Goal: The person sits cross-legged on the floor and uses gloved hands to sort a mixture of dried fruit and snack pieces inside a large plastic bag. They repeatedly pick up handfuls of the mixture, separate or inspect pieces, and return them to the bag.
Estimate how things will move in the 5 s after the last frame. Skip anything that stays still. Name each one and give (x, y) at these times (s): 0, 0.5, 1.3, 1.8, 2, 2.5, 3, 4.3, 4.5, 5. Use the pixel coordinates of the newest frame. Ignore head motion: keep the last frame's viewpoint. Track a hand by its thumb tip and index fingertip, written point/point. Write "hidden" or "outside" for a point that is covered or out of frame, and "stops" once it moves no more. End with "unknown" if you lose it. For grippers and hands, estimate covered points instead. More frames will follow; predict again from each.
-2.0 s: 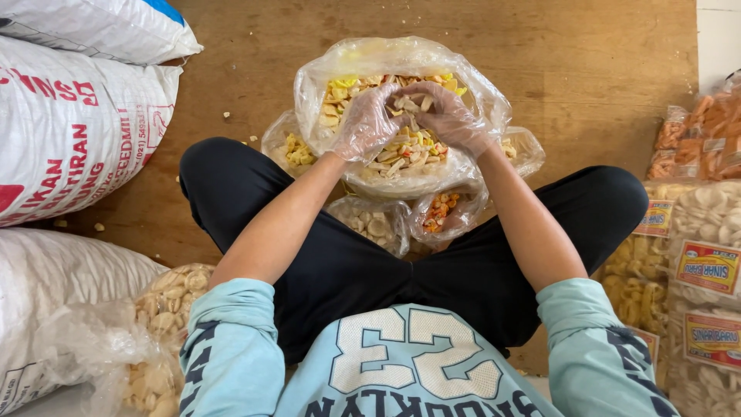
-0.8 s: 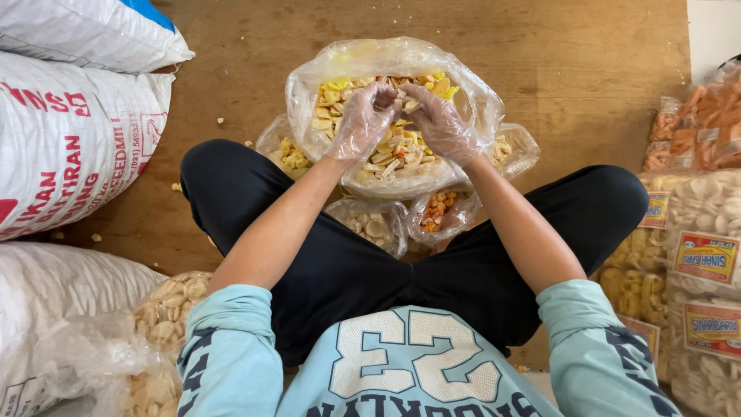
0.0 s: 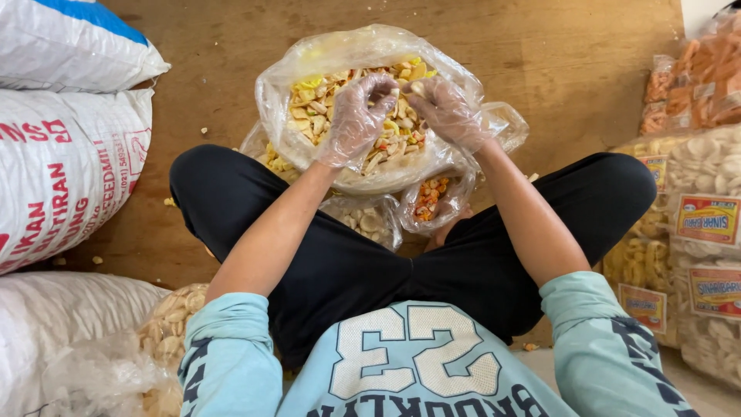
handful of pale stick crackers: (408, 89) (464, 88) (546, 93) hidden hidden hidden hidden hidden hidden hidden
left hand: (397, 96)/(399, 87) (464, 91)/(466, 84) (541, 87)/(545, 93) (538, 95)/(544, 101) (543, 97)/(542, 105) (533, 86)/(541, 100) (425, 79)/(428, 84) (333, 100)/(348, 90) (338, 101)/(351, 96) (347, 90)/(344, 101)
right hand: (410, 97)/(402, 95) (461, 98)/(470, 89) (541, 97)/(541, 92) (547, 101)/(546, 107) (549, 104)/(547, 111) (541, 109)/(539, 102) (458, 102)/(454, 99) (396, 135)/(400, 131) (404, 127)/(390, 128) (382, 122)/(372, 115)

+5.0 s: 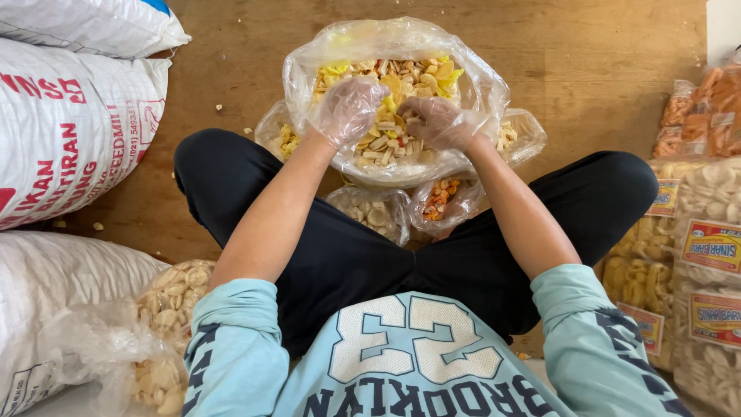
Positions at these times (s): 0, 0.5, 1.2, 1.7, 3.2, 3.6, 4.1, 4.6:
handful of pale stick crackers: hidden hidden (416, 92) (406, 90) (496, 74) (557, 107) hidden hidden
left hand: (377, 88)/(373, 99) (371, 86)/(368, 99) (380, 94)/(383, 95) (410, 89)/(413, 88) (501, 76)/(499, 71) (548, 100)/(553, 103) (584, 109)/(588, 123) (517, 75)/(527, 82)
right hand: (409, 124)/(399, 116) (414, 109)/(415, 97) (413, 95)/(403, 82) (403, 96)/(406, 92) (491, 84)/(494, 75) (545, 111)/(548, 108) (584, 124)/(571, 124) (530, 99)/(527, 90)

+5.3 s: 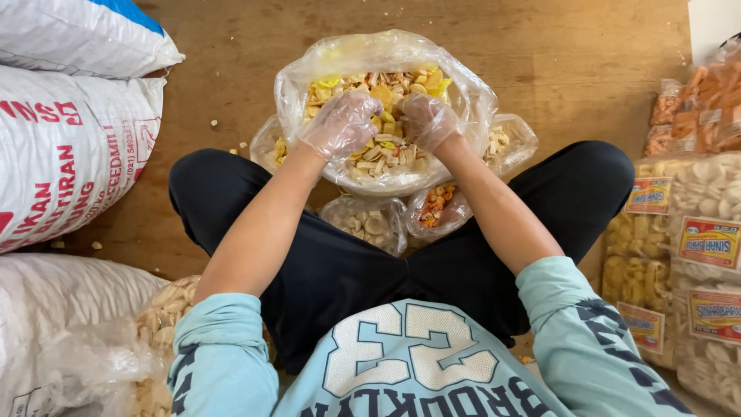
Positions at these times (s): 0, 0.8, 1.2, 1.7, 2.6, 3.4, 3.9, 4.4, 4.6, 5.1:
handful of mixed snack pieces: hidden hidden hidden hidden hidden hidden (389, 147) (386, 121) (385, 101) (385, 97)
left hand: (373, 128)/(371, 116) (364, 123)/(357, 118) (393, 112)/(394, 89) (369, 76)/(370, 82) (382, 137)/(378, 137) (378, 136)/(370, 139) (390, 130)/(369, 131) (376, 82)/(375, 86) (362, 66)/(366, 67) (362, 79)/(363, 74)
right hand: (398, 124)/(403, 117) (406, 107)/(405, 111) (386, 106)/(381, 106) (396, 98)/(394, 93) (419, 123)/(424, 125) (402, 144)/(412, 137) (392, 134)/(399, 124) (398, 107)/(382, 112) (408, 86)/(391, 86) (435, 57)/(432, 55)

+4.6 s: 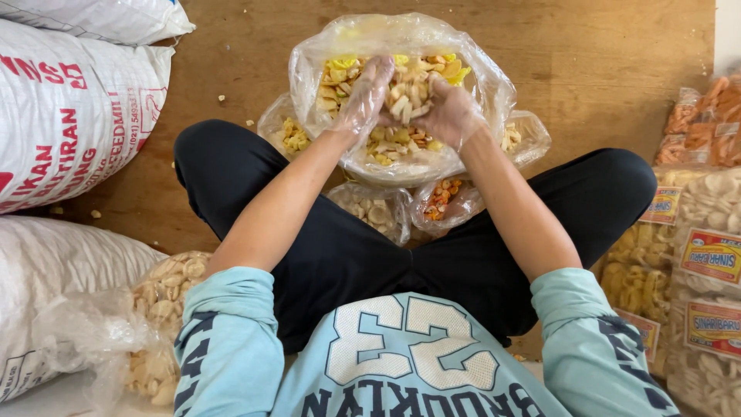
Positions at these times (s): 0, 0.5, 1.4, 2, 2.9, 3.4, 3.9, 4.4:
small bunch of pale round crackers: hidden hidden hidden hidden (423, 104) (403, 117) (375, 201) hidden
left hand: (390, 57)/(390, 58) (386, 70)/(386, 65) (381, 124)/(390, 126) (388, 115)/(387, 118) (404, 98)/(405, 108) (388, 115)/(390, 126) (372, 206)/(363, 207) (355, 226)/(350, 226)
right hand: (432, 81)/(414, 80) (463, 53)/(458, 51) (429, 99)/(430, 103) (428, 108)/(433, 105) (420, 112)/(428, 107) (409, 120)/(411, 115) (381, 197)/(383, 195) (361, 231)/(365, 223)

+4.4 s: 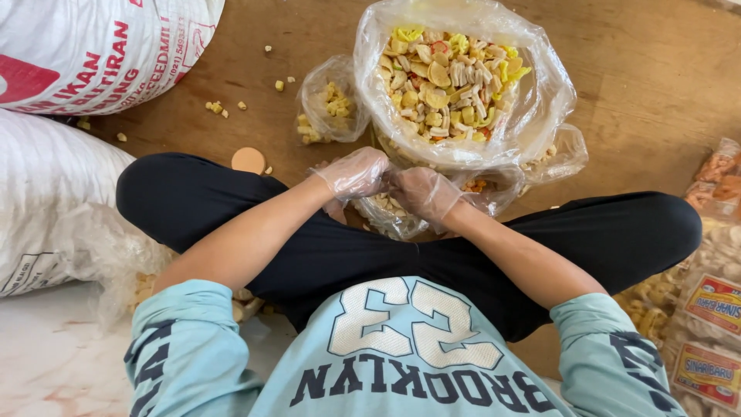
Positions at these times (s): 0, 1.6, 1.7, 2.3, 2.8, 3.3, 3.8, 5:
left hand: (389, 189)/(383, 188) (415, 72)/(398, 76) (432, 71)/(428, 81) (438, 86)/(437, 101) (441, 89)/(425, 102) (424, 58)/(411, 64) (445, 85)/(437, 93) (393, 155)/(405, 163)
right hand: (391, 196)/(396, 190) (466, 90)/(463, 106) (459, 89)/(458, 107) (446, 87)/(447, 92) (452, 88)/(444, 90) (466, 80)/(465, 81) (450, 88)/(455, 98) (400, 185)/(403, 185)

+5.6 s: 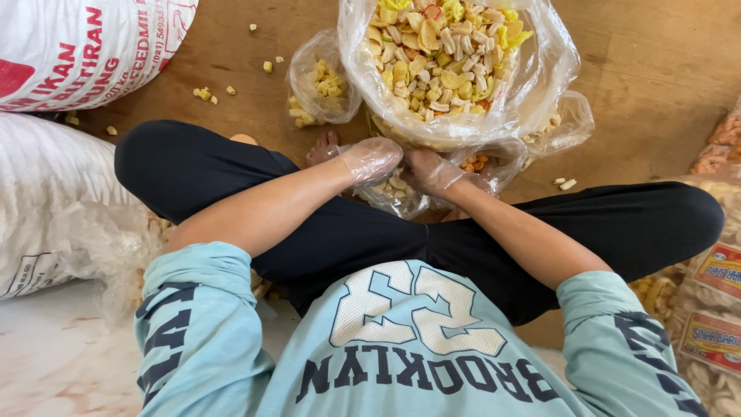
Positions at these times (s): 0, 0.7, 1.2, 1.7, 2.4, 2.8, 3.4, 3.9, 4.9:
left hand: (403, 172)/(403, 165) (437, 132)/(426, 134) (432, 66)/(428, 79) (428, 64)/(426, 79) (426, 65)/(423, 78) (430, 73)/(422, 83) (440, 74)/(429, 90) (423, 60)/(424, 65) (402, 161)/(395, 162)
right hand: (393, 174)/(396, 168) (445, 132)/(443, 132) (437, 72)/(440, 77) (434, 66)/(430, 56) (430, 70)/(434, 72) (443, 71)/(446, 70) (447, 71)/(449, 69) (444, 64)/(438, 67) (409, 161)/(416, 159)

